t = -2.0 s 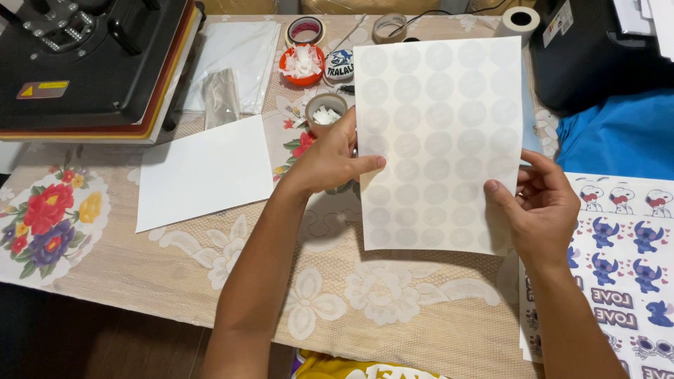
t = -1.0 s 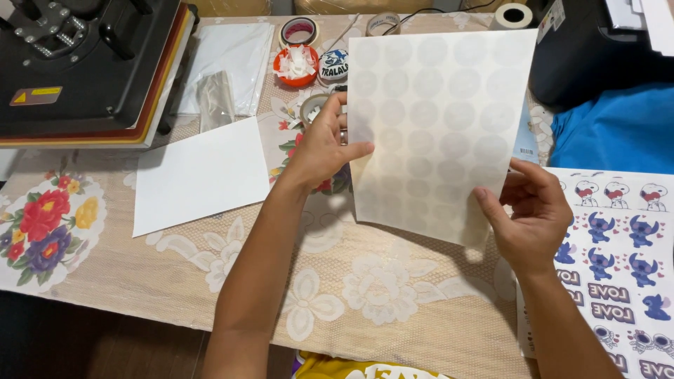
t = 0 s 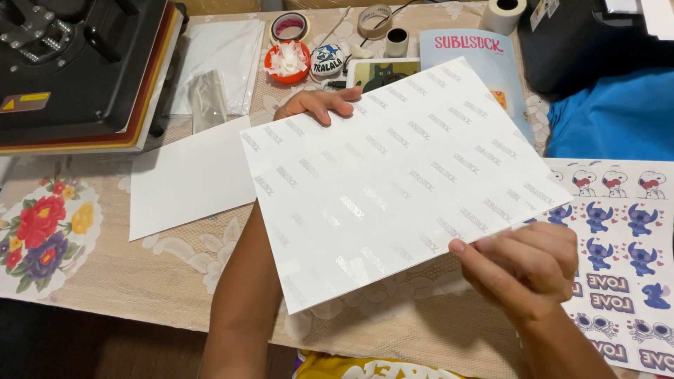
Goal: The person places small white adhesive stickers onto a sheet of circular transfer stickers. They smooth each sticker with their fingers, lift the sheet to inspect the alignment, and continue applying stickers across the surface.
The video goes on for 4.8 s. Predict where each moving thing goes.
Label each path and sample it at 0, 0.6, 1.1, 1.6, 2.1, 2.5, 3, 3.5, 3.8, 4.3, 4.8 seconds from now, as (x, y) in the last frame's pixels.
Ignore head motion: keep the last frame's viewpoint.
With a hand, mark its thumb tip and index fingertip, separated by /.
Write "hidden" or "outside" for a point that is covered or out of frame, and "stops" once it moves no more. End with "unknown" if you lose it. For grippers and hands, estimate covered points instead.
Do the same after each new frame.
white sheet of circular transfer stickers: (392, 184) (395, 168) (363, 174) (349, 170) (335, 168) (332, 166) (337, 164) (374, 179) (385, 184) (452, 150) (452, 157)
left hand: (300, 150)/(326, 123) (299, 141)/(310, 126) (271, 135)/(290, 124) (261, 131)/(278, 121) (264, 148)/(282, 130) (267, 154)/(287, 129) (263, 151)/(285, 117) (311, 151)/(326, 120) (342, 144)/(343, 118) (364, 141)/(353, 137) (381, 174)/(375, 93)
right hand: (461, 236)/(456, 245) (437, 268)/(458, 241) (472, 210)/(469, 213) (484, 203)/(487, 207) (482, 210)/(503, 244) (480, 206)/(498, 242) (468, 206)/(478, 215) (423, 231)/(415, 229) (435, 230)/(421, 228) (519, 181)/(541, 170) (511, 173)/(529, 152)

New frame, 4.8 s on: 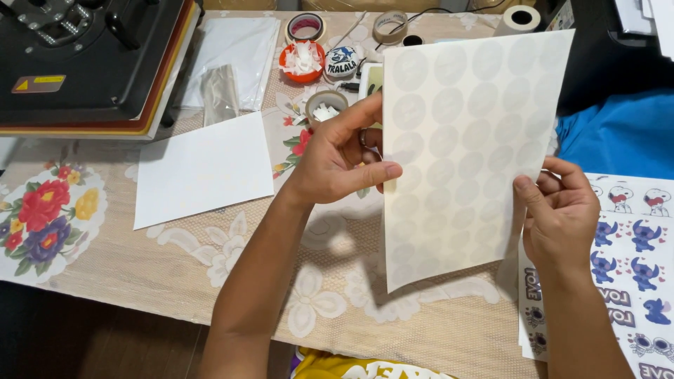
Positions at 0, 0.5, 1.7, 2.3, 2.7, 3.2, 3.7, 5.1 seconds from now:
white sheet of circular transfer stickers: (465, 160) (461, 158) (424, 185) (416, 175) (402, 199) (399, 227) (398, 222) (363, 223)
left hand: (398, 171)/(397, 92) (392, 146)/(388, 77) (371, 179)/(352, 134) (364, 189)/(359, 151) (362, 249)/(351, 183) (357, 222)/(348, 186) (351, 217)/(347, 182) (369, 173)/(376, 166)
right hand: (520, 180)/(539, 160) (519, 179)/(537, 160) (459, 212)/(484, 157) (459, 218)/(460, 168) (452, 261)/(447, 203) (440, 278)/(439, 240) (436, 232)/(440, 193) (414, 168)/(412, 160)

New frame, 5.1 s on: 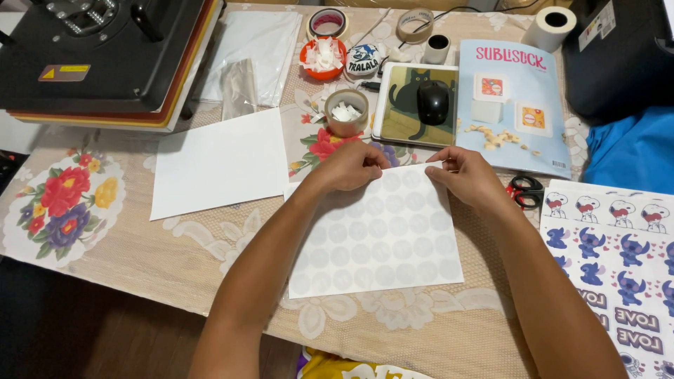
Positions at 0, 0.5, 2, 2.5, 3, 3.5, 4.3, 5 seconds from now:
white sheet of circular transfer stickers: (374, 230) (375, 223) (339, 219) stops
left hand: (382, 177)/(389, 170) (353, 179)/(355, 173) (345, 119)/(352, 118) (342, 109)/(347, 104) (358, 131)/(359, 132) (370, 165)/(367, 163) (365, 157)/(356, 152) (362, 157)/(360, 151)
right hand: (428, 174)/(427, 166) (452, 159)/(446, 160) (371, 175)/(377, 157) (371, 174)/(376, 159) (371, 169)/(376, 152) (373, 166)/(371, 159) (378, 162)/(373, 157) (380, 161)/(374, 156)

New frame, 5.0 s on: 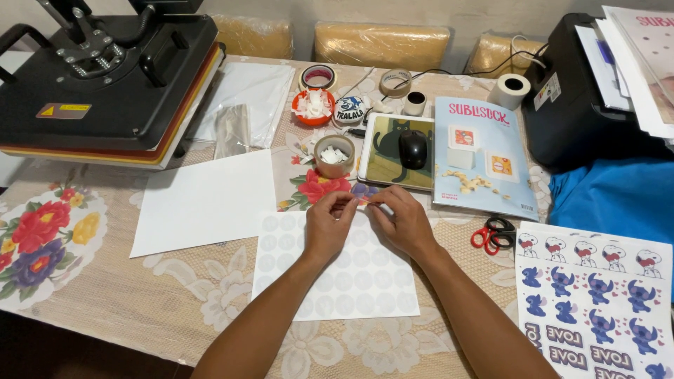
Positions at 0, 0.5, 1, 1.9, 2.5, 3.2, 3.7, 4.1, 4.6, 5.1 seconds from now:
left hand: (357, 202)/(354, 196) (368, 211)/(368, 203) (370, 214)/(366, 207) (369, 214)/(365, 202) (372, 215)/(368, 205) (356, 198)/(360, 197) (360, 203)/(366, 206) stops

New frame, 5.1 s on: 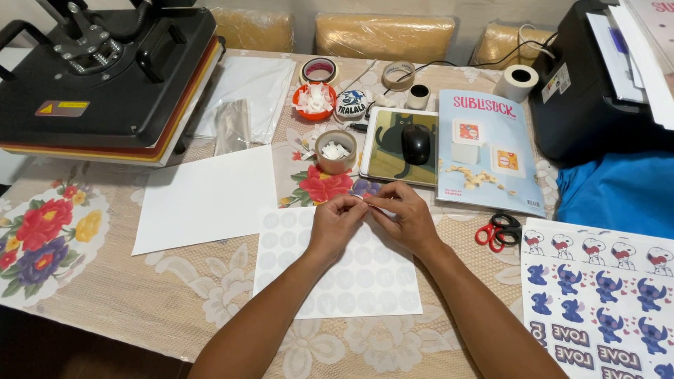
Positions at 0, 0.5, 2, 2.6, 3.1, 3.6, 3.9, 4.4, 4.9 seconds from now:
small white adhesive strip: (361, 199) (360, 197) (361, 197) (361, 199) (368, 205) (370, 210) (374, 194) (378, 200) (380, 198)
small white backing paper scrap: hidden hidden hidden hidden (322, 178) (304, 148) (307, 155) stops
left hand: (365, 202)/(365, 203) (364, 204)/(366, 203) (363, 204)/(366, 207) (362, 207)/(363, 208) (319, 189)/(317, 192) (294, 139)/(299, 130) (364, 171)/(366, 169) (380, 197)/(383, 183) (378, 200)/(379, 188)
right hand: (369, 207)/(364, 200) (369, 207)/(363, 200) (369, 206)/(364, 201) (369, 208)/(365, 205) (383, 195)/(378, 193) (383, 193)/(379, 193) (385, 188)/(382, 186) (381, 190)/(384, 186) (392, 189)/(392, 174)

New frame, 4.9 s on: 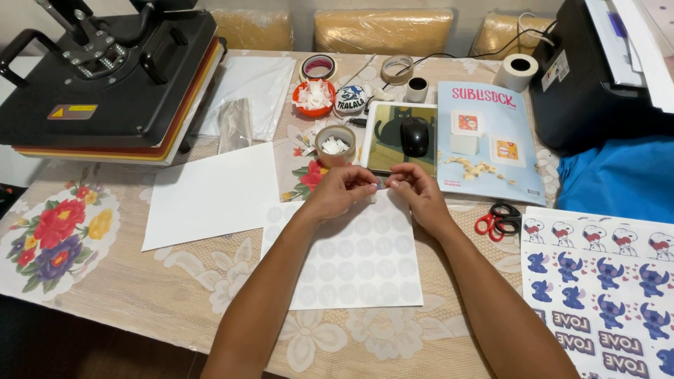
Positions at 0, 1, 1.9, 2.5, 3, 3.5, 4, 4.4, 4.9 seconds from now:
left hand: (378, 194)/(379, 182) (375, 193)/(376, 178) (367, 190)/(366, 175) (365, 188)/(362, 179) (365, 191)/(363, 192) (368, 203)/(363, 203) (367, 184)/(365, 182) (327, 131)/(329, 125) (335, 153)/(344, 149)
right hand: (392, 183)/(392, 167) (393, 199)/(388, 181) stops

